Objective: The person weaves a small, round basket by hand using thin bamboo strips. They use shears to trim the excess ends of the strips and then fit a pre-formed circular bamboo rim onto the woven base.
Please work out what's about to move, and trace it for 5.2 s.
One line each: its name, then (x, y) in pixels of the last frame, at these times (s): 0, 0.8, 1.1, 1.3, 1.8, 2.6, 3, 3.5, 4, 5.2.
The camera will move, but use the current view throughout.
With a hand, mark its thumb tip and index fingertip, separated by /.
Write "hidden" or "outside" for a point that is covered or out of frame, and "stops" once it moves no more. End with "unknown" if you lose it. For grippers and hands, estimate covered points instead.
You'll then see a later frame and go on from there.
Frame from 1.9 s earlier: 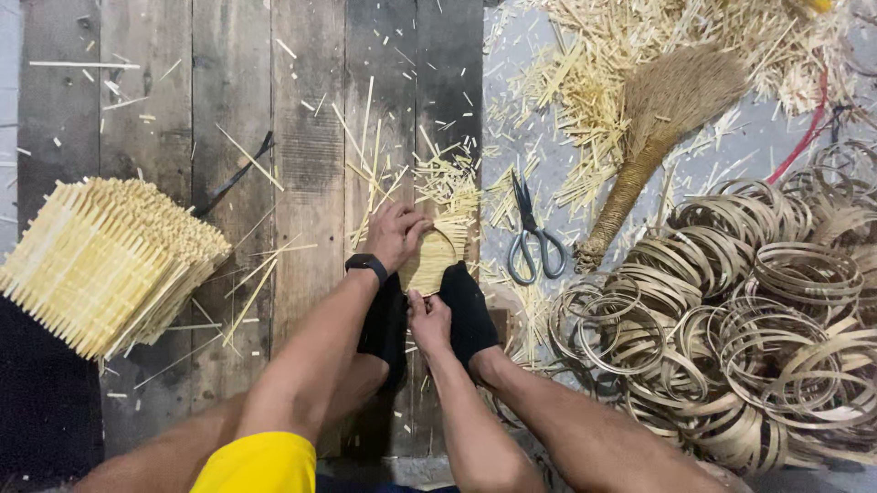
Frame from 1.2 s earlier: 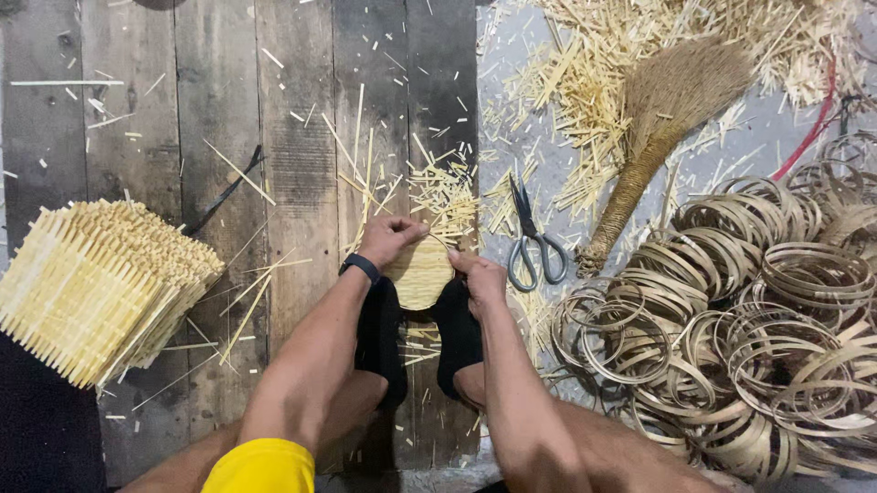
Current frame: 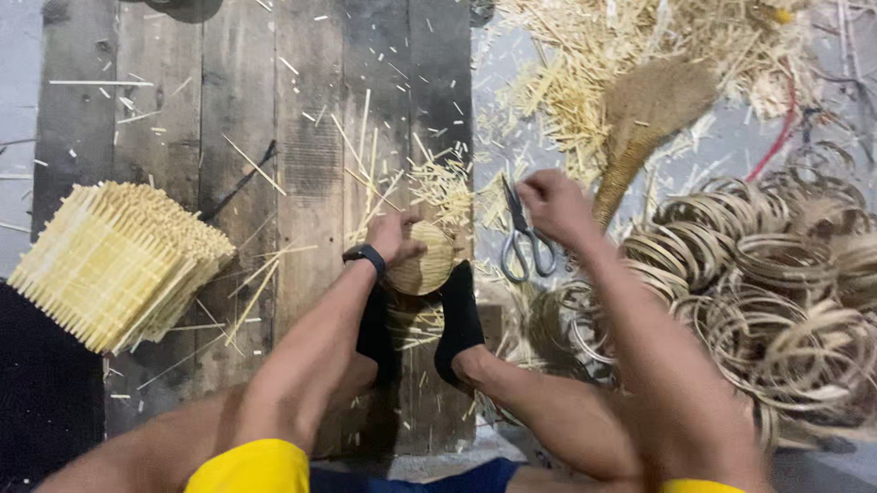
metal shears: (521, 236) (512, 237) (516, 252) (503, 271) (483, 259) stops
round wooden mold with handle: (422, 268) (396, 271) (416, 253) (416, 253) (423, 253) (423, 260) stops
small round woven basket: (421, 256) (397, 266) (417, 252) (417, 252) (424, 252) (424, 260) stops
left hand: (427, 248)/(420, 216) (418, 282)/(392, 247) (439, 275)/(436, 233) (427, 280)/(432, 242) (432, 278)/(420, 237) (428, 273)/(423, 240) (428, 277)/(435, 241) (436, 282)/(444, 259) (440, 274)/(421, 234) (431, 287)/(441, 260)
right hand: (514, 184)/(522, 186) (504, 265)/(528, 245) (504, 284)/(510, 274) (493, 289)/(516, 291) (503, 271)/(511, 262) stops

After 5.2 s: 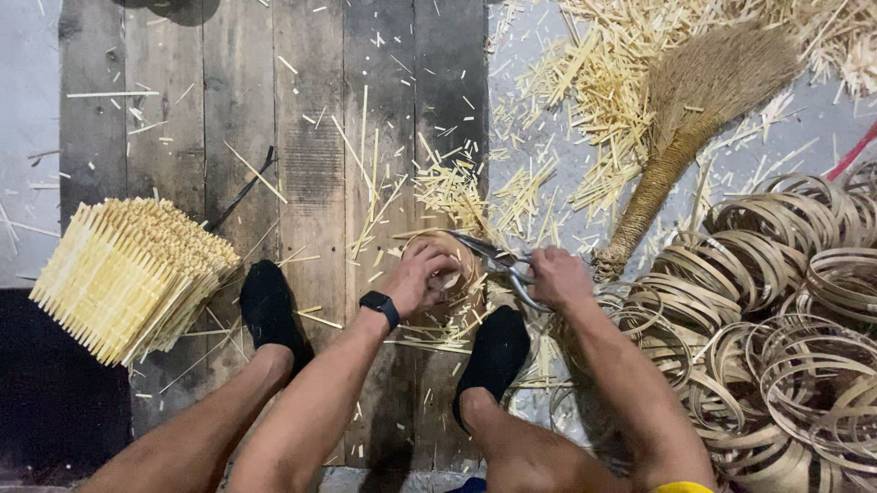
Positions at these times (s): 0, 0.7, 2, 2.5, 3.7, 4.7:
metal shears: (506, 263) (537, 241) stops
round wooden mold with handle: (438, 266) (449, 288) (440, 285) (445, 291) (463, 271) (484, 290)
small round woven basket: (440, 267) (449, 281) (439, 285) (441, 283) (451, 256) outside
left hand: (445, 294)/(455, 266) (447, 245)/(447, 242) (410, 300)/(411, 296) (410, 284)/(405, 271) (433, 240)/(441, 233) (398, 226)/(406, 231)
right hand: (526, 275)/(539, 263) (470, 265)/(473, 255) (458, 297)/(463, 297) (472, 284)/(476, 281) (461, 281)/(466, 276) (504, 281)/(491, 281)

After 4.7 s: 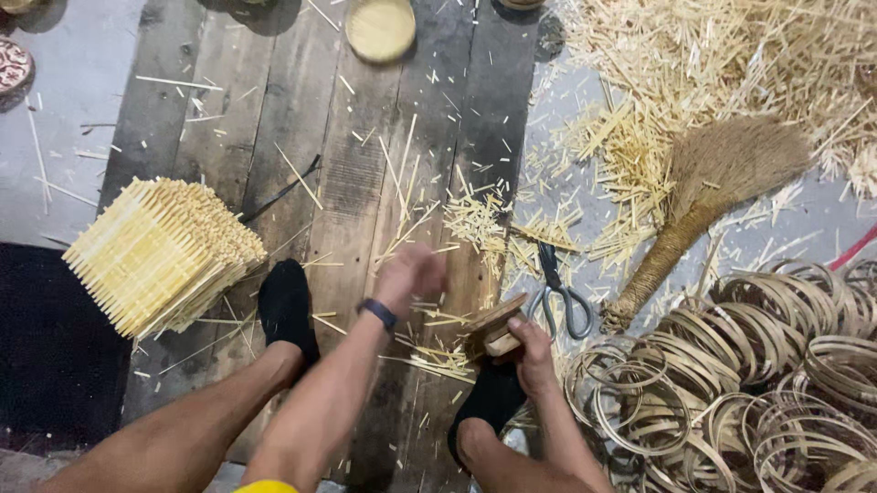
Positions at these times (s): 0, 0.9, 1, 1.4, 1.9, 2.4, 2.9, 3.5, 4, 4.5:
round wooden mold with handle: (496, 327) (450, 285) (451, 284) (452, 284) (455, 284) (449, 275) hidden hidden hidden hidden
woven bamboo mat: (141, 260) (155, 235) (156, 231) (186, 208) (180, 213) (120, 183) (444, 275) (448, 286) (431, 298) (432, 297)
left hand: (420, 253)/(425, 258) (212, 280)/(157, 230) (203, 266)/(167, 230) (258, 241)/(247, 224) (175, 238)/(142, 245) (88, 197)/(86, 212) (407, 277)/(401, 274) (410, 286)/(401, 281) (399, 306)/(385, 294) (403, 301)/(377, 287)
right hand: (516, 322)/(502, 320) (471, 300)/(463, 304) (472, 301)/(464, 305) (473, 302)/(467, 308) (473, 308)/(467, 314) (472, 302)/(466, 304) (489, 287)/(484, 288) (474, 299)/(487, 306) (460, 305)/(471, 309) (627, 399)/(629, 388)

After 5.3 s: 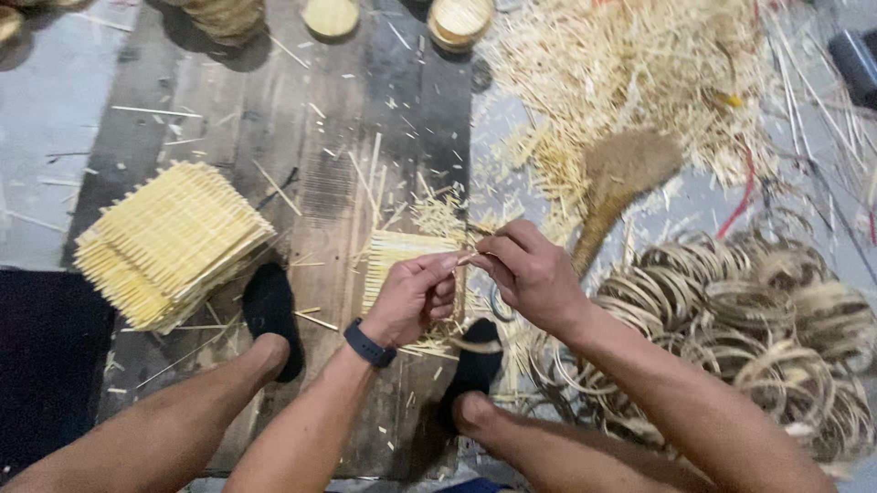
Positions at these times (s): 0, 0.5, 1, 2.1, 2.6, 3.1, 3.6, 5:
woven bamboo mat: (408, 274) (408, 274) (408, 274) (412, 284) (406, 281) (409, 282) (416, 267) (430, 277)
thin bamboo rim ring: (473, 304) (441, 320) (408, 250) (412, 287) (406, 282) (410, 286) (415, 276) (422, 279)
left hand: (447, 259)/(464, 260) (412, 215)/(422, 266) (360, 212)/(373, 222) (380, 279)/(378, 276) (375, 278)/(369, 271) (381, 279)/(372, 274) (385, 264)/(376, 265) (426, 254)/(426, 250)
right hand: (476, 261)/(482, 246) (431, 269)/(432, 267) (466, 221)/(446, 233) (444, 282)/(449, 275) (438, 278)/(443, 274) (440, 279)/(445, 275) (446, 274)/(450, 269) (420, 314)/(410, 329)

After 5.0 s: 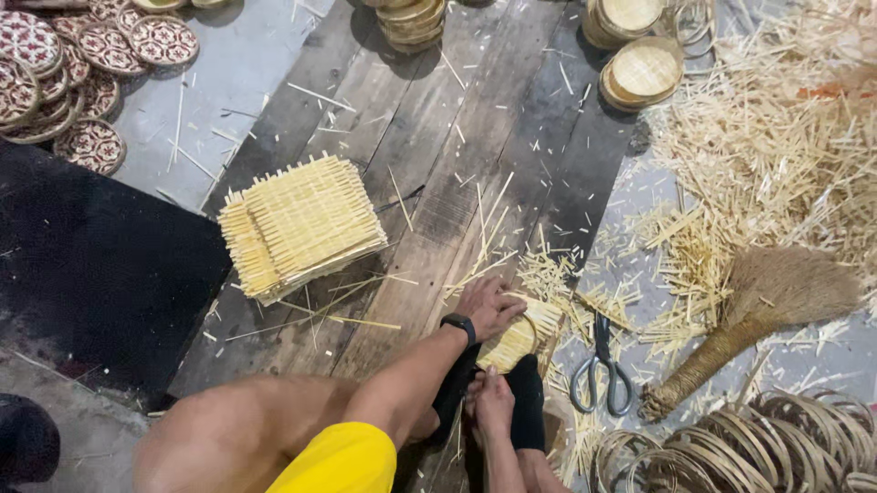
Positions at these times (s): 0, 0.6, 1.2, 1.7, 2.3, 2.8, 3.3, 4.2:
metal shears: (602, 363) (602, 363) (602, 363) (593, 360) (584, 386) (553, 370) stops
round wooden mold with handle: hidden hidden (521, 336) (495, 325) (506, 332) (522, 339) stops
woven bamboo mat: (515, 333) (499, 349) (522, 317) (488, 321) (496, 332) (511, 339) (509, 344) (507, 345)
thin bamboo rim ring: (507, 333) (500, 347) (520, 318) (487, 320) (495, 332) (509, 339) (507, 344) (506, 345)
left hand: (521, 312)/(522, 305) (523, 312)/(509, 310) (512, 319)/(521, 301) (489, 345)/(481, 306) (495, 354)/(513, 324) (518, 360)/(512, 317) (514, 366)/(516, 327) (508, 366)/(515, 327)
right hand: (491, 366)/(476, 377) (526, 331)/(522, 332) (668, 358)/(675, 368) (579, 389)/(602, 379) (568, 409)/(577, 396) (550, 388)/(577, 383) (560, 383)/(580, 383) (561, 393)/(576, 392)

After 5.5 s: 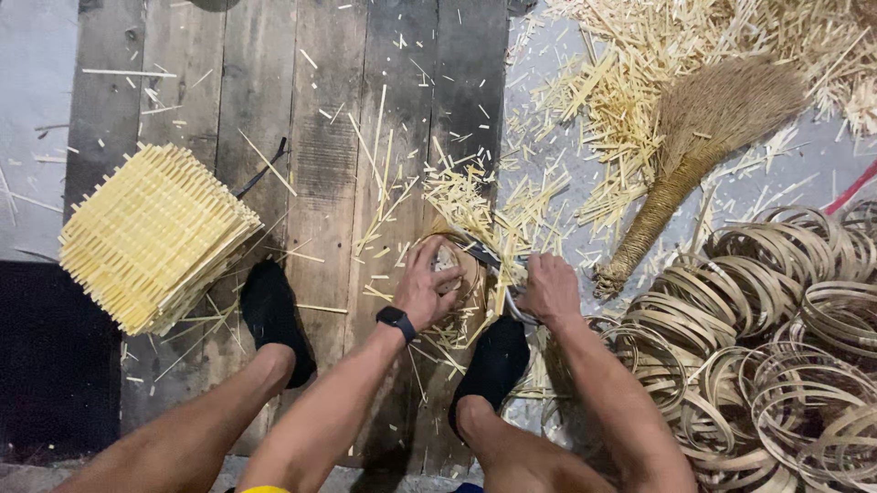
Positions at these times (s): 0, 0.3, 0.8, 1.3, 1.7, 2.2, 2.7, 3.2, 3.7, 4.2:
metal shears: (499, 270) (503, 271) (501, 269) (497, 274) (557, 249) (546, 252) stops
round wooden mold with handle: (444, 268) (446, 268) (449, 272) (450, 273) (456, 282) (456, 282) (451, 275) (445, 281) (452, 292) (484, 310)
woven bamboo mat: (445, 270) (448, 269) (449, 273) (450, 277) (450, 280) (460, 283) (450, 284) (445, 282) (448, 279) (413, 224)
thin bamboo rim ring: (445, 270) (448, 269) (449, 273) (450, 277) (450, 280) (460, 283) (450, 284) (445, 282) (448, 279) (413, 224)
left hand: (453, 293)/(463, 270) (464, 290)/(456, 252) (451, 293)/(452, 249) (460, 300)/(470, 264) (434, 248)/(426, 237) (453, 252)/(450, 247) (412, 272)/(422, 271) (418, 280)/(419, 285) (422, 261)/(434, 257) (376, 230)/(383, 241)
right hand: (527, 289)/(537, 270) (519, 289)/(543, 271) (523, 289)/(543, 272) (520, 285)/(534, 274) (537, 274)/(594, 271) (481, 273)/(481, 271) (473, 287)/(471, 295) (479, 283)/(475, 296) (465, 290)/(476, 292) (515, 301)/(503, 305)

